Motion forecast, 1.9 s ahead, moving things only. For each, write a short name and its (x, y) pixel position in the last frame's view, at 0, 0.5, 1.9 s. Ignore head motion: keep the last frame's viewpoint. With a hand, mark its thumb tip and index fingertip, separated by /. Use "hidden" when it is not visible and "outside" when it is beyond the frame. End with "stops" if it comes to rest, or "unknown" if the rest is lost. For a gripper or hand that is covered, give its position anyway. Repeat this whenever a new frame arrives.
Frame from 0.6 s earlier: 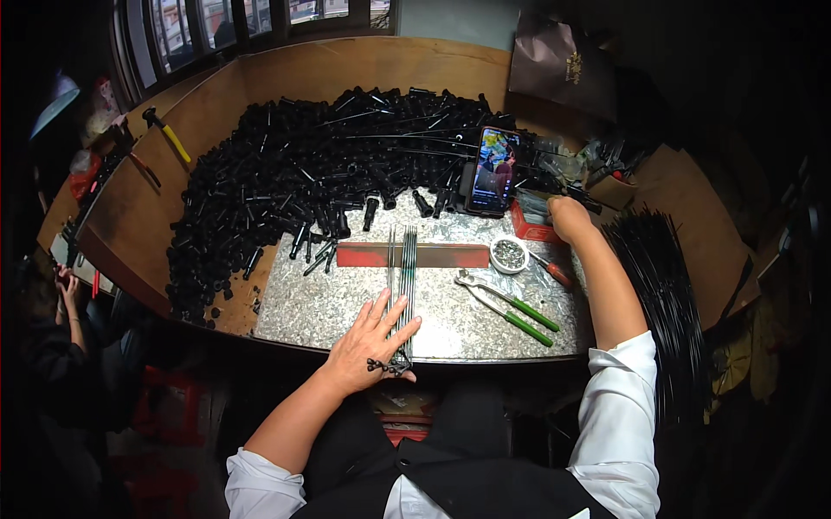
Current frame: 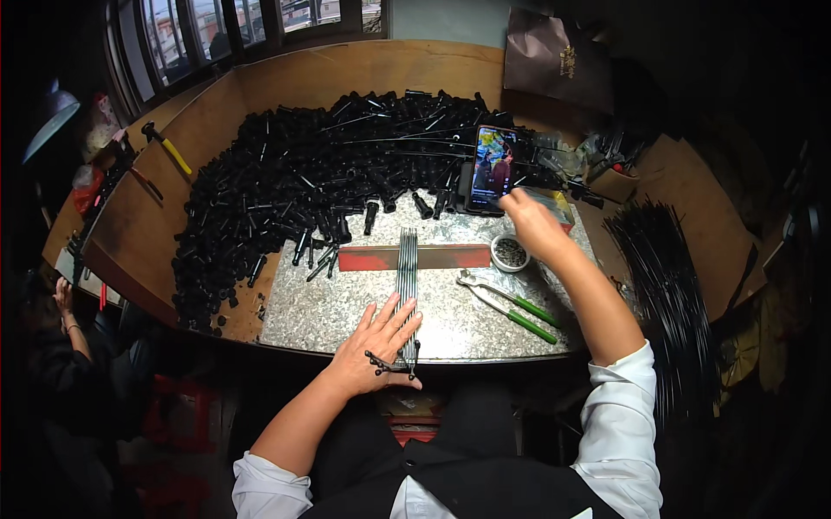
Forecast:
right hand: (518, 216)/(509, 207) (459, 244)/(442, 232) (457, 244)/(445, 234)

